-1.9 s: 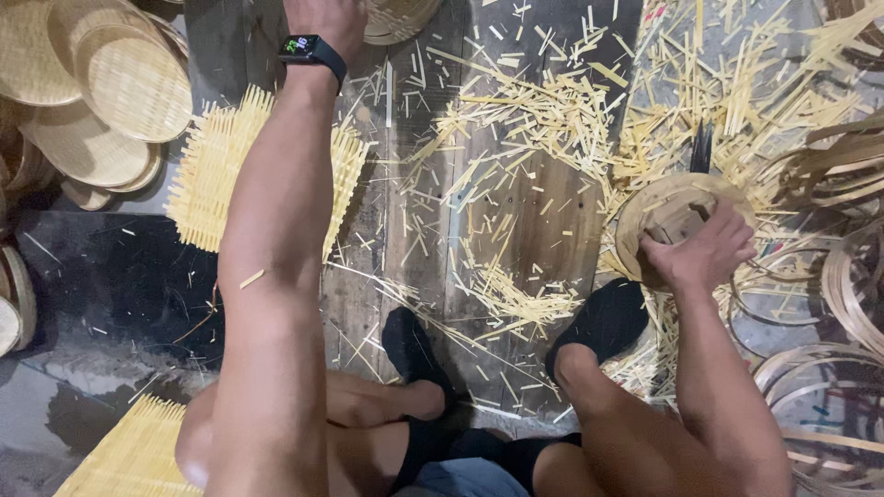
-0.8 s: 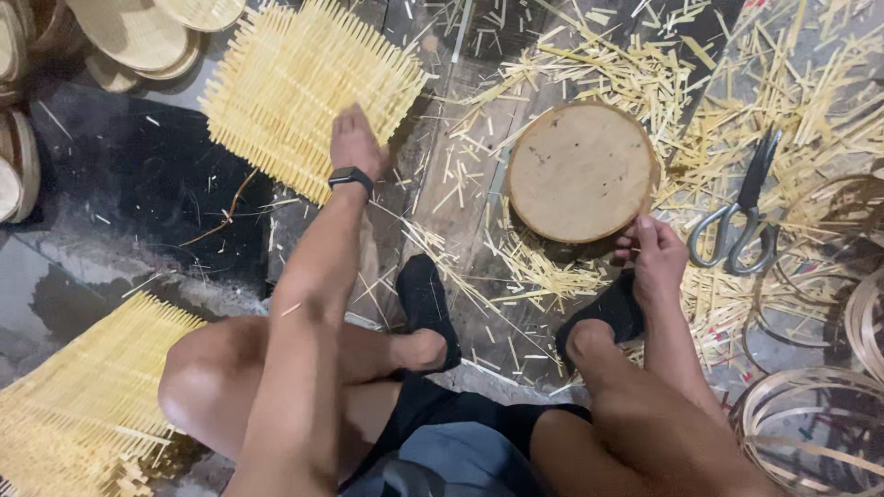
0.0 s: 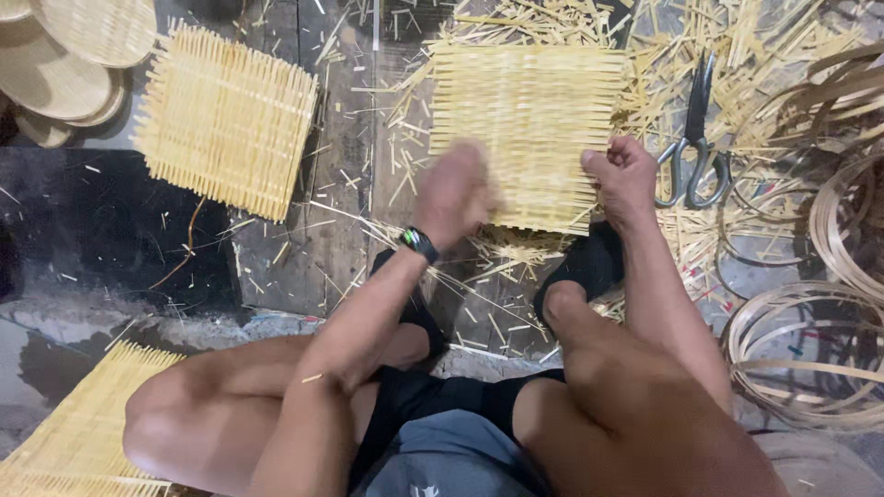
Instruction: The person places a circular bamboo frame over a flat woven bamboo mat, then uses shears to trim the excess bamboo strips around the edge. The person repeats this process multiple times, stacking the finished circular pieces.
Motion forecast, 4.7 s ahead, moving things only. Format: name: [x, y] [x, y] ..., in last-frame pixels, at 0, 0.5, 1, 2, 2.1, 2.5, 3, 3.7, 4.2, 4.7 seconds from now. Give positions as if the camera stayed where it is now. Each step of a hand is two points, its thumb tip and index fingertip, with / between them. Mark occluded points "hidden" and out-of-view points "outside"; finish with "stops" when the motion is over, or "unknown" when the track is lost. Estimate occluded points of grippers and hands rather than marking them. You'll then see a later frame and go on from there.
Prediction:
woven bamboo mat: [525, 135] [525, 137] [516, 133] [518, 154] [518, 154] [518, 154] [518, 154] [518, 154] [518, 154] [533, 148]
thin bamboo hoop: hidden hidden outside [598, 150] [586, 155] [550, 113] [526, 135] [524, 143] [524, 146] [534, 150]
left hand: [488, 196]/[471, 168] [459, 155]/[450, 143] [460, 148]/[440, 126] [491, 140]/[517, 155] [478, 145]/[491, 170] [419, 127]/[431, 153] [447, 144]/[443, 139] [454, 140]/[442, 134] [449, 146]/[443, 142] [527, 79]/[521, 75]
right hand: [587, 156]/[597, 148] [608, 168]/[628, 158] [731, 219]/[751, 207] [800, 194]/[726, 192] [739, 170]/[699, 204] [653, 165]/[647, 156] [594, 146]/[601, 140] [597, 141]/[603, 138] [596, 149]/[600, 146] [469, 229]/[480, 175]

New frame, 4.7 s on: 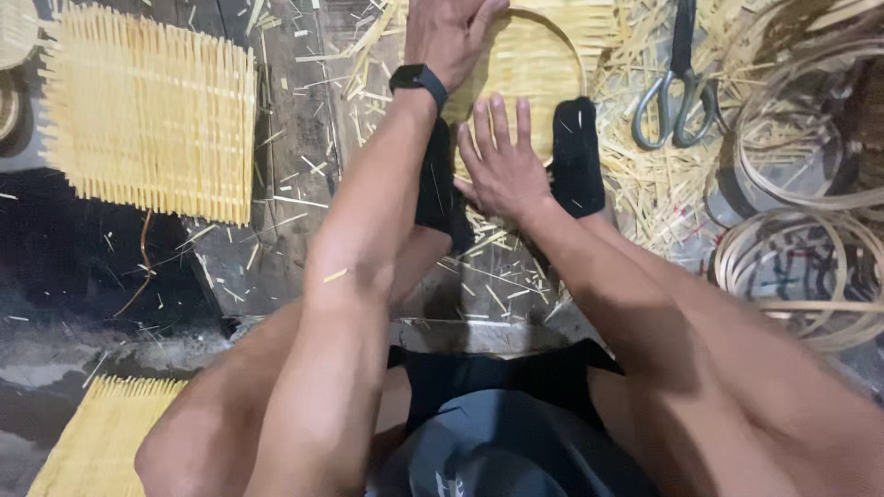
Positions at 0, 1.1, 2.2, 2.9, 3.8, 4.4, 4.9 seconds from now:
round wooden mold with block handle: hidden hidden [534, 74] [498, 104] [504, 110] [521, 106] [524, 111]
woven bamboo mat: [514, 83] [491, 91] [526, 94] [494, 105] [506, 102] [521, 103] [524, 111]
thin bamboo hoop: [508, 91] [484, 106] hidden hidden hidden hidden hidden
large metal shears: [678, 80] [678, 80] [678, 80] [678, 80] [650, 103] [598, 112] [602, 104]
left hand: [499, 1]/outside [484, 5]/outside [497, 118]/[523, 100] [375, 132]/[373, 117] [539, 145]/[511, 76] [539, 149]/[513, 64] [529, 165]/[537, 72]
right hand: [455, 183]/[460, 121] outside [732, 170]/[736, 168] [457, 131]/[500, 37] [641, 139]/[659, 132] [606, 138]/[632, 125] [616, 114]/[642, 108]

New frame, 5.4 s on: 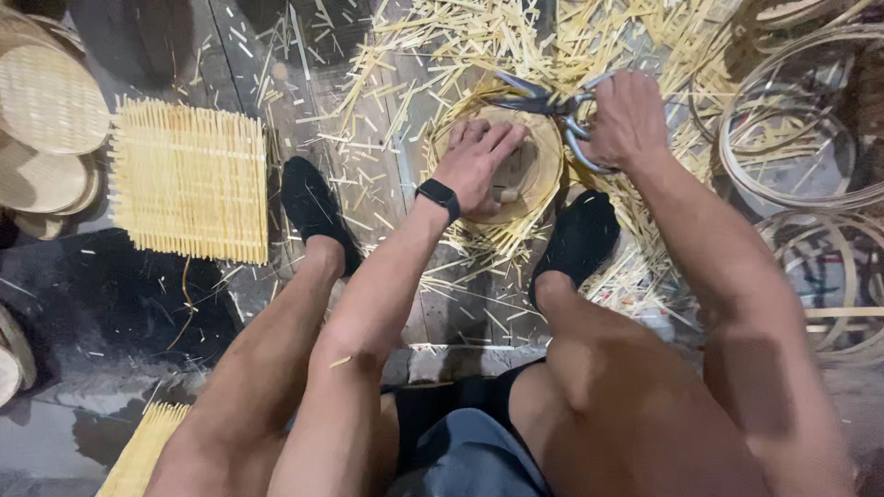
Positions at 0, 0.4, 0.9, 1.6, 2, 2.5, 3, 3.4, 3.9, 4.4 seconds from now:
round wooden mold with block handle: [500, 163] [495, 155] [494, 154] [487, 161] [494, 168] [485, 167] [483, 164] [484, 168] [481, 171] [481, 176]
woven bamboo mat: [497, 163] [492, 155] [491, 154] [485, 161] [491, 168] [482, 167] [483, 164] [484, 168] [481, 171] [481, 176]
large metal shears: [564, 108] [570, 103] [562, 103] [561, 109] [557, 109] [545, 108] [558, 110] [560, 114] [578, 99] [619, 100]
left hand: [496, 206]/[520, 123] [512, 171]/[471, 109] [486, 180]/[504, 112] [516, 190]/[456, 126] [504, 214]/[493, 122] [481, 216]/[506, 135] [502, 193]/[475, 120] [487, 194]/[503, 132] [478, 188]/[514, 148] [456, 133]/[445, 118]
right hand: [585, 126]/[619, 115] [583, 125]/[620, 101] [587, 121]/[611, 97] [582, 130]/[615, 110] [580, 128]/[611, 101] [580, 116]/[599, 101] [590, 119]/[618, 105] [591, 120]/[613, 98] [603, 114]/[624, 100] [615, 148]/[663, 115]

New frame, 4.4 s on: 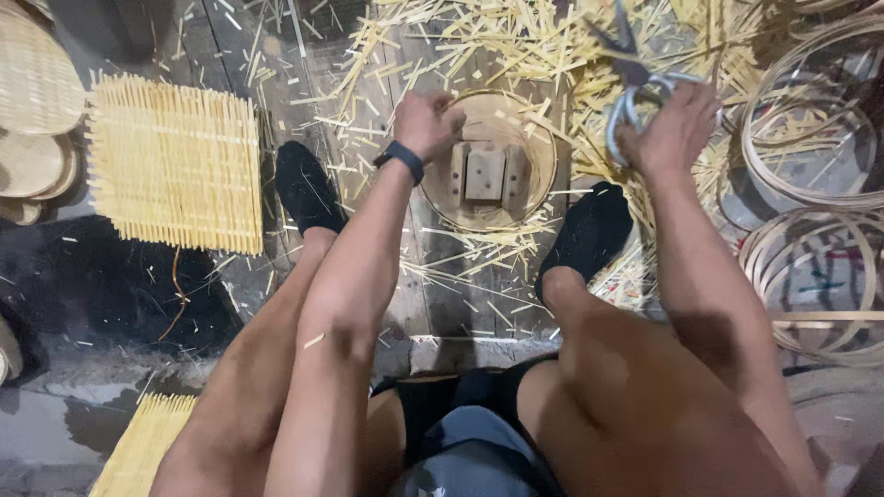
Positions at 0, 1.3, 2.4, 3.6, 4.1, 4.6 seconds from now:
round wooden mold with block handle: [488, 162] [509, 160] [537, 122] [645, 143] [634, 155] [592, 143]
woven bamboo mat: [488, 162] [509, 160] [520, 105] [498, 51] hidden hidden
thin bamboo hoop: [488, 162] [509, 160] [522, 108] [498, 51] hidden hidden
left hand: [462, 115]/[452, 99] [448, 154]/[441, 153] [483, 174]/[467, 141] [477, 149]/[492, 125] unknown
right hand: [628, 134]/[680, 99] [571, 159]/[573, 164] [559, 127]/[542, 109] [676, 161]/[655, 123] [669, 168]/[654, 136] [630, 159]/[596, 129]

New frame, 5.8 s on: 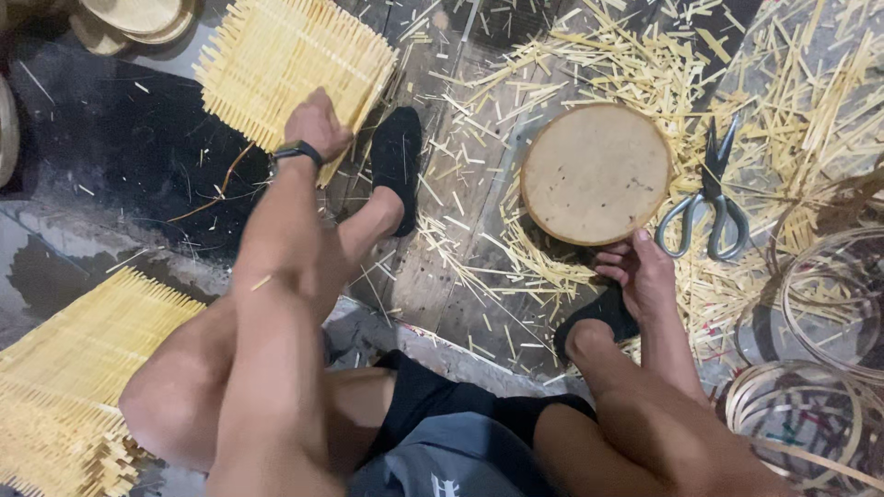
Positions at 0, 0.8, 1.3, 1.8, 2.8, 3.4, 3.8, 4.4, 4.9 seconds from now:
woven bamboo mat: [294, 76] [596, 176] [592, 170] [586, 185] stops
thin bamboo hoop: hidden hidden outside outside outside [681, 208] [632, 192] [594, 191] [585, 195]
left hand: [337, 126]/[321, 102] [553, 245]/[563, 229] [514, 169]/[511, 157] [517, 147]/[480, 114] [503, 117]/[485, 79] [557, 109]/[568, 134] [542, 111]/[534, 143] [521, 145]/[516, 142] [515, 163]/[514, 151]
right hand: [642, 231]/[617, 235] [644, 213]/[653, 209] [655, 221]/[669, 215] [785, 329]/[796, 328] outside [844, 164]/[792, 179] [782, 175]/[728, 197] [670, 206]/[674, 197] [657, 206]/[663, 200]

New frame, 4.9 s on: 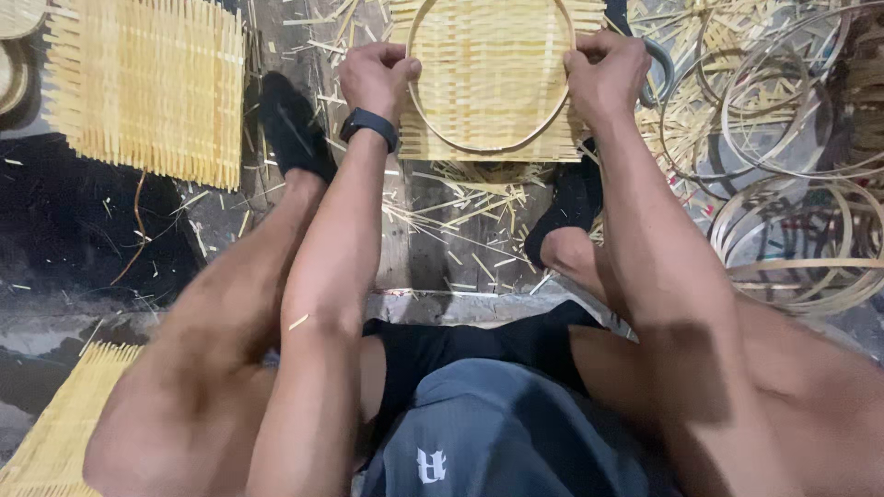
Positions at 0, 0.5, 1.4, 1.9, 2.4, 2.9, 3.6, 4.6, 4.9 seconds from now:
large metal shears: [633, 48] [633, 48] [633, 48] [633, 48] [633, 48] [633, 48] [633, 48] [633, 48] [609, 55]
woven bamboo mat: [493, 72] [493, 72] [513, 42] [493, 63] [490, 67] [484, 75] [505, 66] [510, 56] [508, 60]
left hand: [411, 67]/[404, 54] [416, 64]/[404, 54] outside outside outside [433, 28]/[430, 42] [494, 125]/[508, 107] [403, 54]/[388, 30] [546, 84]/[464, 36]
right hand: [571, 55]/[576, 46] [576, 52]/[582, 44] [443, 158]/[449, 104] outside outside outside [638, 106]/[657, 81] [468, 104]/[472, 30] [595, 112]/[637, 81]

